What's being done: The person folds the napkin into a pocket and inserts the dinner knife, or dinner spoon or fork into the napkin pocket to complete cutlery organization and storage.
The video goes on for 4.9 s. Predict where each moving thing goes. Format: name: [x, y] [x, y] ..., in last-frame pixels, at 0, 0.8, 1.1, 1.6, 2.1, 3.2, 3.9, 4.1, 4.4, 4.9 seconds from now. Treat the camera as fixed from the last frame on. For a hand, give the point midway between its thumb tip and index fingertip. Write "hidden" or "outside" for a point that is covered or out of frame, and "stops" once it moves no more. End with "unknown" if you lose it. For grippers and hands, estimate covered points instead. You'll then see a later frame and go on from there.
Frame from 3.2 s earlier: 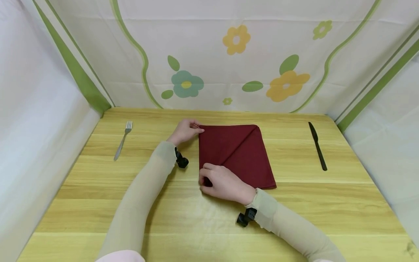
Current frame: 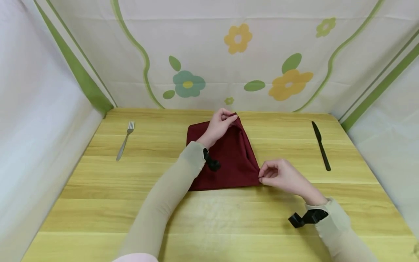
left hand: [235, 115] [242, 124] [229, 116] [197, 116] [203, 127] [201, 126] [204, 176] [203, 184] [202, 186] [203, 188]
right hand: [261, 181] [269, 184] [276, 174] [265, 136] [254, 128] [261, 127] [258, 170] [259, 178] [261, 182] [266, 178]

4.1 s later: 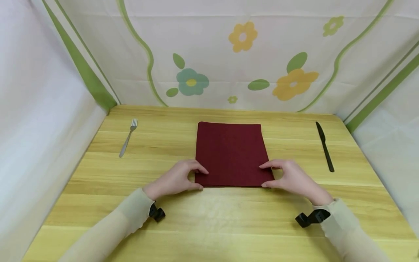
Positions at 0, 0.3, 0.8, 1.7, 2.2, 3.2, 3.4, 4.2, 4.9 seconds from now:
left hand: [205, 182] [204, 185] [205, 187] [205, 192] [208, 165] [205, 128] [205, 128] [193, 144] [193, 167]
right hand: [262, 178] [264, 182] [269, 178] [276, 184] [276, 175] [275, 177] [275, 177] [279, 148] [263, 125]

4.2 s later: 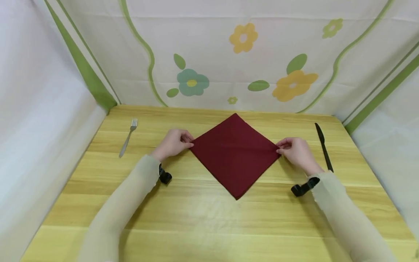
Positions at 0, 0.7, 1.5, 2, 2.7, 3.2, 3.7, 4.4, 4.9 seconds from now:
dark red cloth napkin: [236, 152] [232, 148] [233, 149] [234, 148] [230, 150] [230, 149] [229, 148] [228, 145] [227, 145]
left hand: [193, 144] [192, 167] [204, 167] [203, 173] [197, 176] [198, 176] [199, 169] [198, 158] [196, 165]
right hand: [278, 149] [263, 126] [262, 127] [260, 161] [263, 181] [263, 173] [261, 170] [255, 170] [260, 162]

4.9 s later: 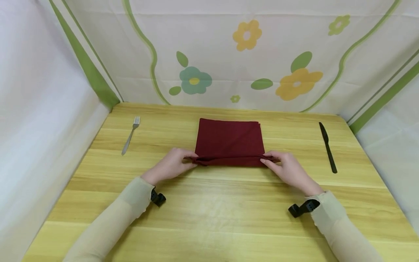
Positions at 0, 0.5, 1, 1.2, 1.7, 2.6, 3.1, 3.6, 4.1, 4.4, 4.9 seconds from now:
left hand: [198, 164] [200, 156] [195, 156] [197, 153] [196, 149] [199, 144] [204, 167] [207, 171] [205, 152] [202, 130] [204, 123]
right hand: [262, 161] [265, 165] [265, 159] [264, 156] [263, 154] [260, 146] [255, 158] [256, 161] [257, 155] [260, 137] [251, 125]

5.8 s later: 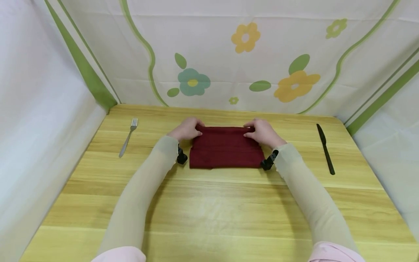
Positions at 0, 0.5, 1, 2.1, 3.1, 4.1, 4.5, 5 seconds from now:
left hand: [203, 130] [201, 131] [202, 123] [201, 156] [202, 156] [201, 152] [202, 149] [201, 144]
right hand: [245, 131] [252, 136] [255, 130] [256, 158] [260, 155] [234, 152] [208, 153] [210, 147]

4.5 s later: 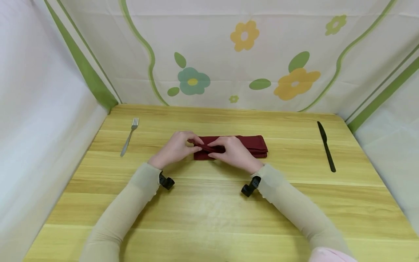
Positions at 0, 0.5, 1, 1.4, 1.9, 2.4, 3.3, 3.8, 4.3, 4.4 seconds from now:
right hand: [208, 151] [210, 145] [213, 142] [213, 142] [213, 142] [209, 149] [205, 148] stops

